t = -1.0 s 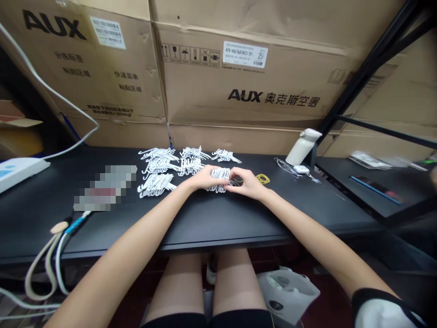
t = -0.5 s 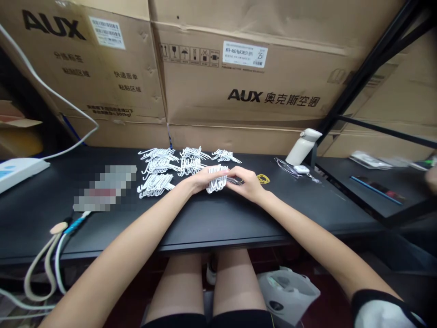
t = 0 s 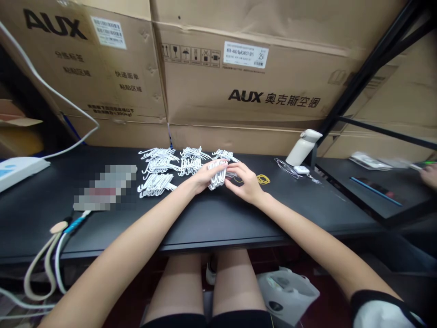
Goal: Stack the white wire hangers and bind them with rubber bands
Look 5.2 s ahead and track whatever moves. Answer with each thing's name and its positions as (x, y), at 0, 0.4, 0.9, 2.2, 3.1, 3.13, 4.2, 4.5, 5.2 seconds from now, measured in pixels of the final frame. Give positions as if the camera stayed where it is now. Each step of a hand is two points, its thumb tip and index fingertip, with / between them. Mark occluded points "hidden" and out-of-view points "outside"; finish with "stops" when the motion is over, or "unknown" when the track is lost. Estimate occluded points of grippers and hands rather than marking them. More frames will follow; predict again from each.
yellow rubber band: hidden hidden hidden hidden hidden hidden hidden (238, 178) (242, 167)
left hand: (229, 165)/(230, 161) (222, 169)/(227, 164) (224, 175)/(228, 165) (230, 172)/(230, 163) (230, 176)/(231, 171) (230, 176)/(231, 171) (229, 170)/(227, 170) (227, 166)/(224, 168) (224, 166)/(222, 167)
right hand: (227, 180)/(224, 174) (229, 176)/(227, 174) (228, 178)/(226, 176) (228, 178)/(226, 177) (227, 182)/(224, 185) (227, 182)/(224, 184) (234, 173)/(234, 166) (242, 172)/(243, 170) (240, 164)/(245, 164)

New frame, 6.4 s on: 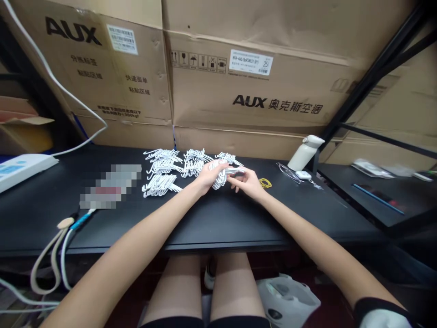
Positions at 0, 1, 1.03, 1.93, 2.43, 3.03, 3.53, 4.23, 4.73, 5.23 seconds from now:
yellow rubber band: (230, 178) (226, 176) (225, 176) (224, 177) (223, 177) (225, 176) (226, 175) (226, 178) (227, 176) (235, 170)
right hand: (227, 180)/(230, 175) (227, 182)/(223, 182) (227, 183)/(222, 183) (230, 176)/(232, 175) (227, 182)/(223, 182) (228, 180)/(227, 179) (231, 177)/(231, 179) (227, 182)/(226, 182) (232, 177)/(230, 179) (242, 168)/(241, 169)

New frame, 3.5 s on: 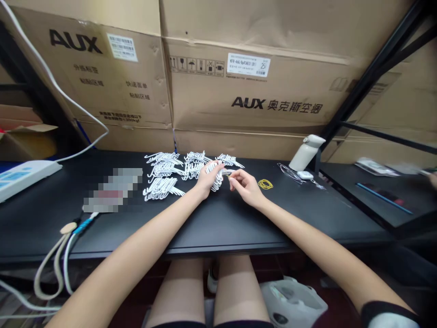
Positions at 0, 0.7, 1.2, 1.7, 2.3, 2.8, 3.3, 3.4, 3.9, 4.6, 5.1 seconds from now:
bunch of white wire hangers: (216, 176) (219, 176) (217, 177) (221, 181) (225, 185) (227, 183) (226, 184) (230, 185) (236, 187) (238, 187) (240, 186)
yellow rubber band: (227, 177) (227, 180) (228, 178) (236, 172) (236, 176) (237, 177) (238, 177) (240, 178) hidden hidden hidden
left hand: (225, 164)/(222, 164) (227, 164)/(223, 163) (228, 166)/(223, 164) (233, 172)/(231, 173) (239, 182)/(239, 175) (239, 182)/(235, 176) (239, 184)/(235, 180) (242, 187)/(238, 180) (244, 199)/(237, 179) (245, 203)/(234, 187) (244, 200)/(238, 188)
right hand: (231, 179)/(231, 181) (228, 184)/(227, 184) (232, 179)/(231, 181) (243, 169)/(242, 171) (239, 169)/(242, 175) (247, 167)/(247, 166) (242, 173)/(248, 170) (242, 173)/(249, 173) (229, 191)/(231, 178) (232, 191)/(233, 185) (232, 192)/(231, 178)

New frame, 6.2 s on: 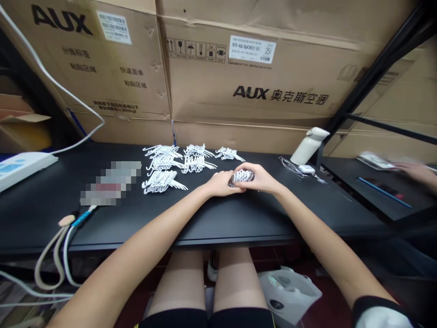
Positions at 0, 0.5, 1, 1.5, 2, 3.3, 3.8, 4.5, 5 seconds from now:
bunch of white wire hangers: (242, 179) (238, 175) (233, 170) (232, 171) stops
left hand: (246, 191)/(235, 183) (244, 184)/(234, 180) (238, 179)/(235, 171) (238, 181)/(233, 175) (240, 179)/(234, 174) (233, 173)/(235, 167) (235, 178)/(233, 169) (230, 179)/(230, 174) (229, 183)/(232, 172)
right hand: (238, 186)/(235, 174) (241, 171)/(242, 167) (243, 170)/(245, 168) (242, 173)/(240, 172) (241, 173)/(240, 173) (238, 168)/(236, 168) (236, 176)/(237, 165) (234, 179)/(234, 171) (235, 174)/(238, 170)

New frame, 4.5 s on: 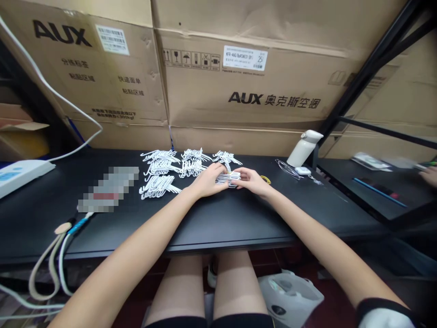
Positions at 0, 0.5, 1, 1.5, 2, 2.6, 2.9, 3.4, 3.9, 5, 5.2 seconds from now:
bunch of white wire hangers: (229, 177) (230, 177) (230, 177) (229, 177) (230, 177) (263, 162) (261, 165) (259, 160) stops
bunch of white wire hangers: (158, 187) (158, 187) (158, 187) (158, 187) (158, 187) (158, 187) (158, 187) (158, 187) (158, 187) (223, 183) (226, 178)
left hand: (228, 183)/(227, 178) (226, 187)/(229, 176) (226, 179)/(228, 177) (226, 180)/(228, 177) (226, 180)/(228, 176) (225, 172)/(224, 168) (225, 172)/(224, 170) (225, 179)/(224, 177) (222, 170)/(222, 169) (227, 185)/(228, 174) (230, 180)/(230, 168)
right hand: (231, 182)/(231, 175) (232, 178)/(236, 174) (233, 177)/(235, 173) (235, 173)/(235, 173) (234, 173)/(235, 172) (270, 156)/(270, 160) (266, 158)/(267, 162) (259, 163)/(263, 159) (265, 158)/(265, 156) (254, 163)/(253, 164) (236, 178)/(237, 180)

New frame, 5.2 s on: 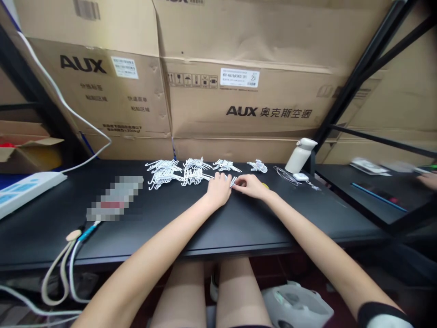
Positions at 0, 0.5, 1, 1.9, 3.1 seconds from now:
right hand: (235, 185)/(236, 187) (231, 179)/(231, 181) stops

